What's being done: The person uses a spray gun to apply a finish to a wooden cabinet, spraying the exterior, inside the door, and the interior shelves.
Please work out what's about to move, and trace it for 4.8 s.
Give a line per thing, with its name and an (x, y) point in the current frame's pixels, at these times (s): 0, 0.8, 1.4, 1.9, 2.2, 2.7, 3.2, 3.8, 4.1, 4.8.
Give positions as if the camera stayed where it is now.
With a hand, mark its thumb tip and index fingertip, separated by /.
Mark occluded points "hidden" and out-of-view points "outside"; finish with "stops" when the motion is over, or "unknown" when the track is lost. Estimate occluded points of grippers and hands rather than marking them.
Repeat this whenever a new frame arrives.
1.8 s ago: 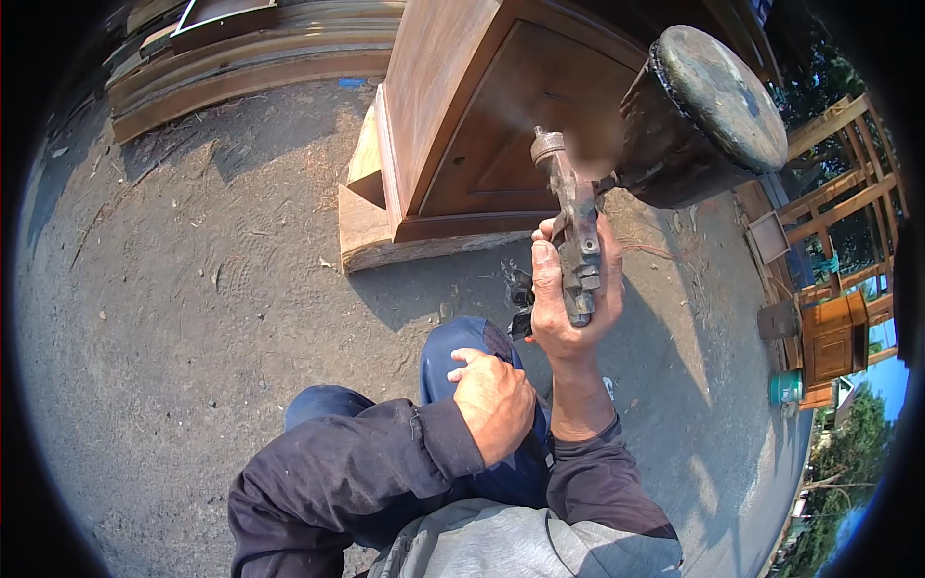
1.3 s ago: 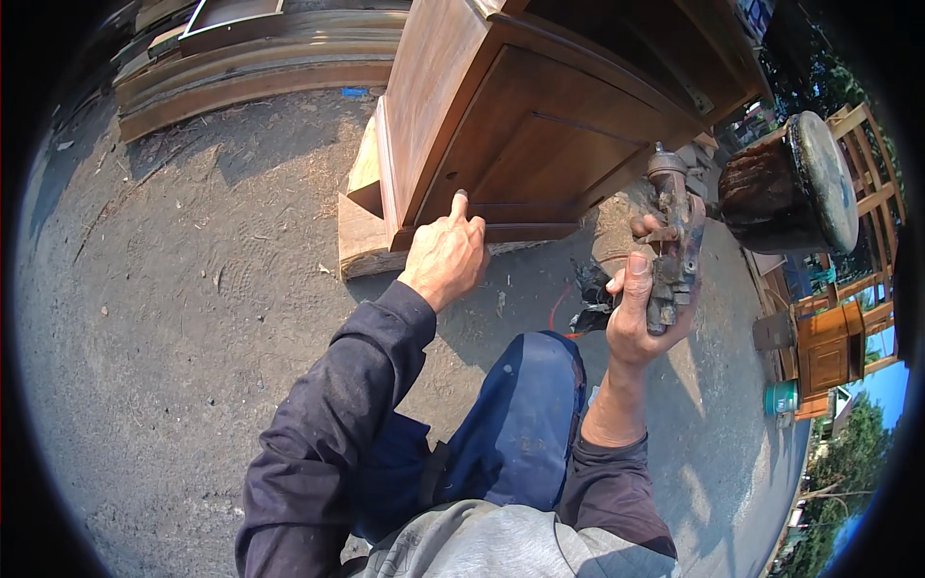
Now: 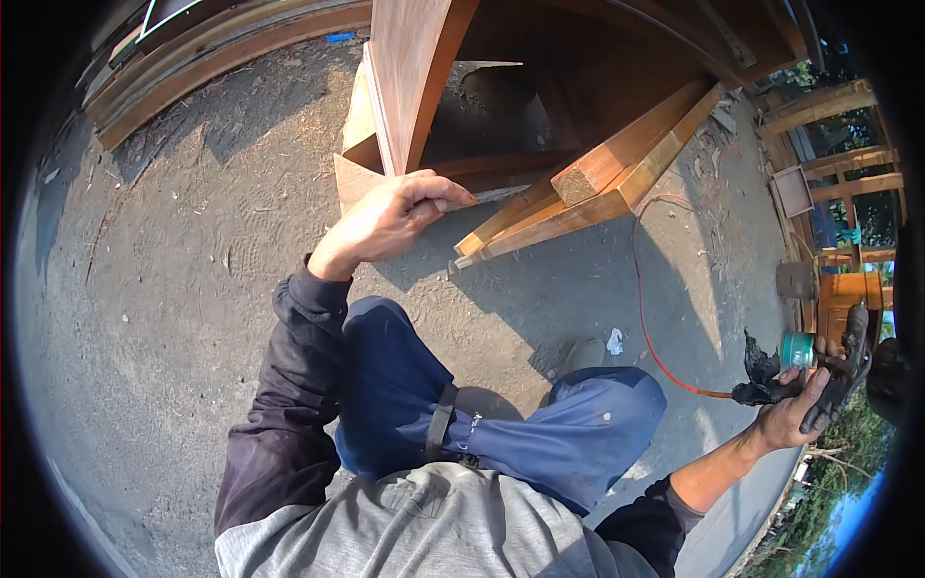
metal spray gun with dark paint cup: (853, 361) (766, 358) (733, 417) (734, 450) (750, 425) (688, 383) (713, 403) (700, 415) (695, 422) (757, 422)
wooden panelled cabinet door: (600, 181) (589, 185) (668, 263) (709, 279) (724, 291) (724, 291) (735, 263) (732, 289) (687, 254) (693, 242)
left hand: (436, 203)/(459, 197) (469, 218)/(479, 222) (553, 309)/(575, 309) (618, 330)/(642, 314) (578, 346)/(590, 332) (824, 332)/(821, 307) (774, 275)/(785, 282) (685, 323)/(709, 321) (622, 318)/(648, 308) (624, 316)/(662, 302)
right hand: (825, 367)/(840, 349) (744, 373)/(753, 351) (702, 439)/(722, 419) (711, 465)/(733, 443) (721, 441)/(746, 425) (671, 400)/(679, 386) (697, 417)/(699, 404) (687, 429)/(688, 415) (681, 439)/(690, 418) (734, 437)/(750, 419)

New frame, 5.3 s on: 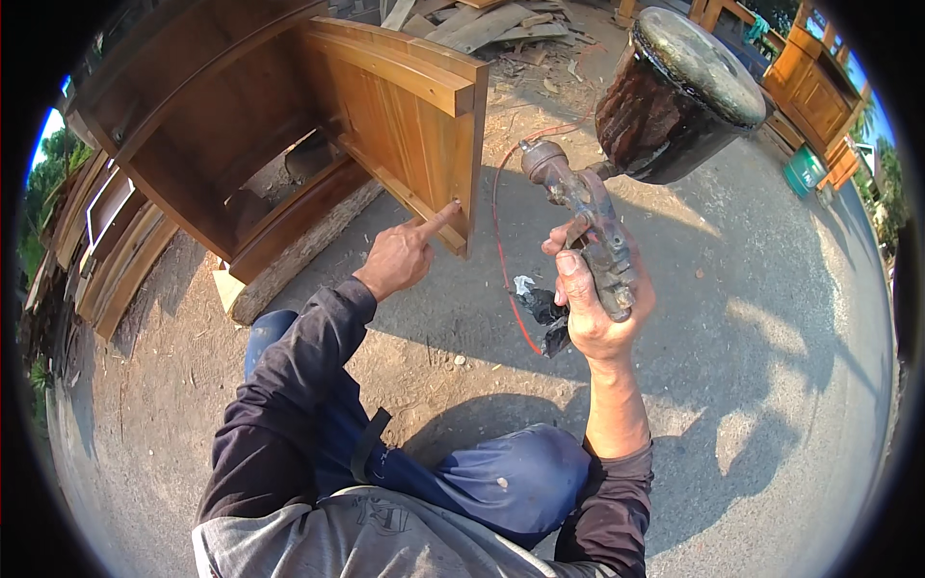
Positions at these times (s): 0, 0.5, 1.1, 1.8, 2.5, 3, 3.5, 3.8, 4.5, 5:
metal spray gun with dark paint cup: (596, 205) (549, 258) (542, 280) (682, 197) (617, 180) (546, 277) (538, 282) (521, 246) (206, 187) (265, 278)
wooden panelled cabinet door: (405, 127) (402, 135) (420, 116) (430, 91) (412, 120) (405, 125) (383, 144) (300, 163) (224, 159) (224, 159)
left hand: (420, 248)/(451, 202) (371, 219)/(382, 199) (448, 205)/(464, 181) (492, 173)/(510, 143) (440, 233)/(467, 190) (422, 230)/(454, 195) (391, 245)/(422, 213) (279, 281)/(314, 260) (277, 399)/(278, 384) (245, 408)/(285, 400)
right hand: (565, 257)/(588, 212) (532, 301)/(545, 267) (532, 311)/(541, 289) (665, 223)/(664, 212) (589, 234)/(599, 197) (531, 313)/(535, 291) (525, 319)/(531, 294) (516, 303)/(512, 267) (215, 236)/(212, 192) (272, 316)/(270, 282)

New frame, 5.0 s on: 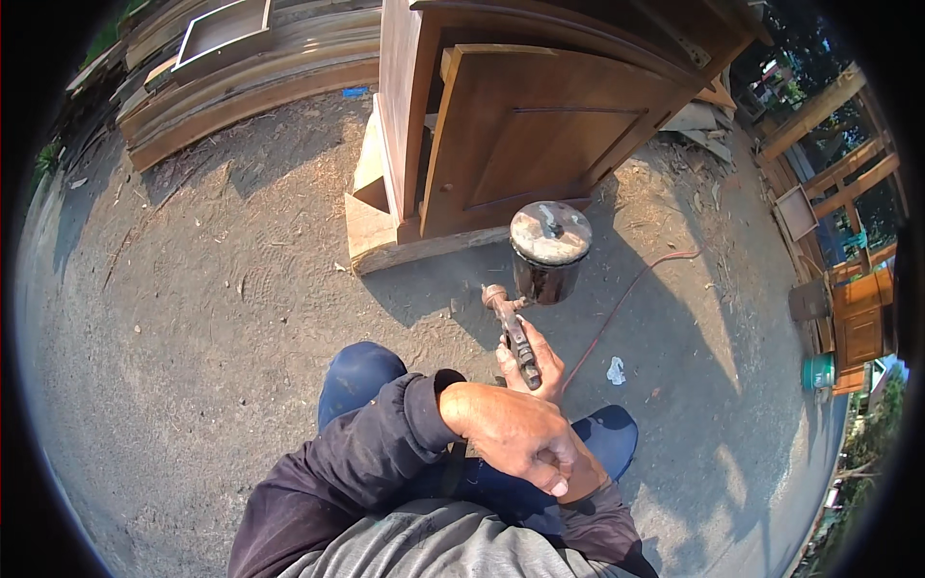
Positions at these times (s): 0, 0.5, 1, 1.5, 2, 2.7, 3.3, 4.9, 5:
metal spray gun with dark paint cup: (516, 306) (587, 253) (531, 285) (673, 231) (557, 273) (697, 171) (708, 174) (591, 247) (588, 247)
left hand: (562, 494)/(564, 476) (566, 523)/(571, 511) (577, 494)/(578, 482) (577, 486)/(575, 479) (577, 484)/(573, 477) (578, 483)/(577, 475) (580, 481)/(579, 471) (558, 474)/(563, 463) (559, 476)/(563, 463)
right hand: (505, 349)/(522, 316) (553, 303)/(584, 268) (519, 320)/(532, 292) (626, 270)/(639, 244) (545, 308)/(557, 284) (674, 197)/(672, 191) (682, 200)/(684, 198) (573, 263)/(571, 258) (570, 266)/(568, 260)

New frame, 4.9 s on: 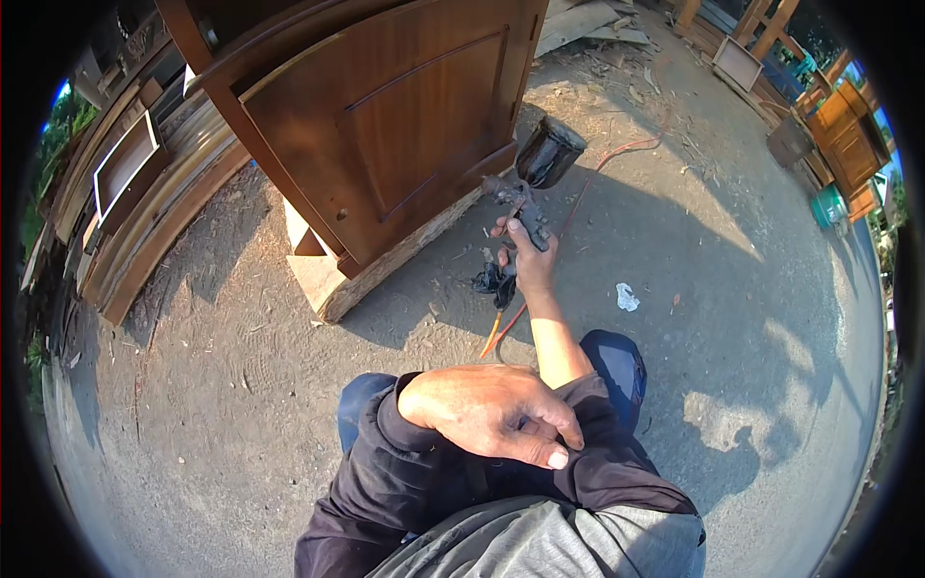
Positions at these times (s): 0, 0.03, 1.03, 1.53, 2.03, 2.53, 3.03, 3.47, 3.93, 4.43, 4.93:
metal spray gun with dark paint cup: (523, 194) (520, 196) (544, 174) (481, 228) (579, 181) (623, 80) (563, 184) (621, 127) (638, 97) (574, 174) (643, 90)
left hand: (561, 464)/(573, 441) (563, 465)/(574, 441) (567, 464)/(581, 440) (575, 461)/(586, 439) (571, 462)/(585, 439) (582, 449)/(591, 429) (579, 445)/(588, 426) (582, 453)/(591, 434) stops
right hand: (513, 220)/(510, 214) (511, 224)/(507, 218) (522, 201)/(526, 198) (479, 266)/(487, 236) (569, 211)/(565, 200) (612, 107)/(605, 100) (558, 208)/(560, 207) (601, 153)/(604, 151) (620, 118)/(619, 115) (564, 195)/(568, 190) (617, 114)/(615, 110)

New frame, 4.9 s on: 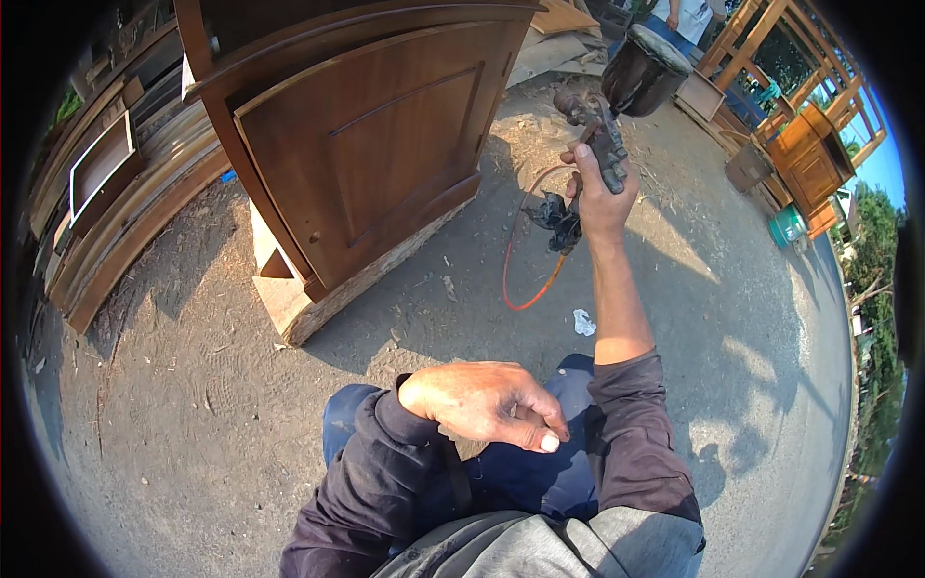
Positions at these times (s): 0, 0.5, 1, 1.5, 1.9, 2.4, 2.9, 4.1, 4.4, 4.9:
metal spray gun with dark paint cup: (604, 126) (548, 183) (536, 193) (602, 135) (539, 188) (513, 224) (593, 140) (531, 190) (574, 141) (490, 226)
right hand: (578, 149)/(577, 145) (533, 209)/(535, 204) (520, 219)/(525, 217) (575, 167)/(573, 155) (521, 221)/(527, 204) (502, 251)/(508, 231) (552, 175)/(553, 159) (506, 228)/(513, 210) (545, 188)/(546, 165) (478, 268)/(483, 247)

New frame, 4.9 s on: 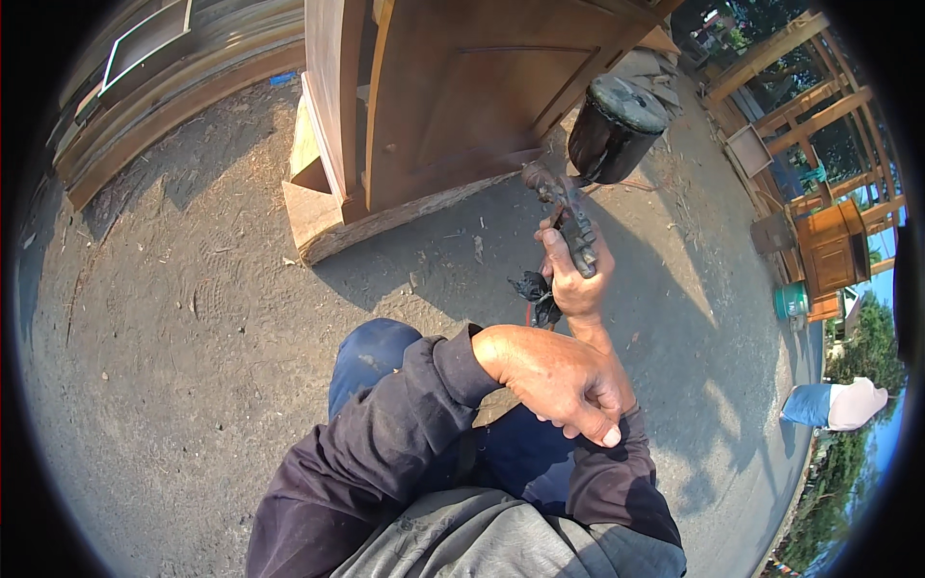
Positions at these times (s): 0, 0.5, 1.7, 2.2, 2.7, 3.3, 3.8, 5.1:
metal spray gun with dark paint cup: (571, 199) (540, 227) (510, 227) (520, 191) (570, 141) (432, 262) (438, 100) (502, 220)
left hand: (613, 444)/(592, 437) (616, 445)/(595, 438) (611, 451)/(590, 444) (605, 454)/(589, 445) (597, 492)/(585, 478) (584, 496)/(580, 480) (568, 539)/(587, 527) (605, 521)/(599, 504)
right hand: (548, 234)/(555, 217) (520, 259)/(530, 237) (492, 260)/(500, 236) (500, 230)/(515, 197) (527, 205)/(558, 153) (433, 307)/(443, 265) (392, 243)/(488, 133) (486, 248)/(497, 229)

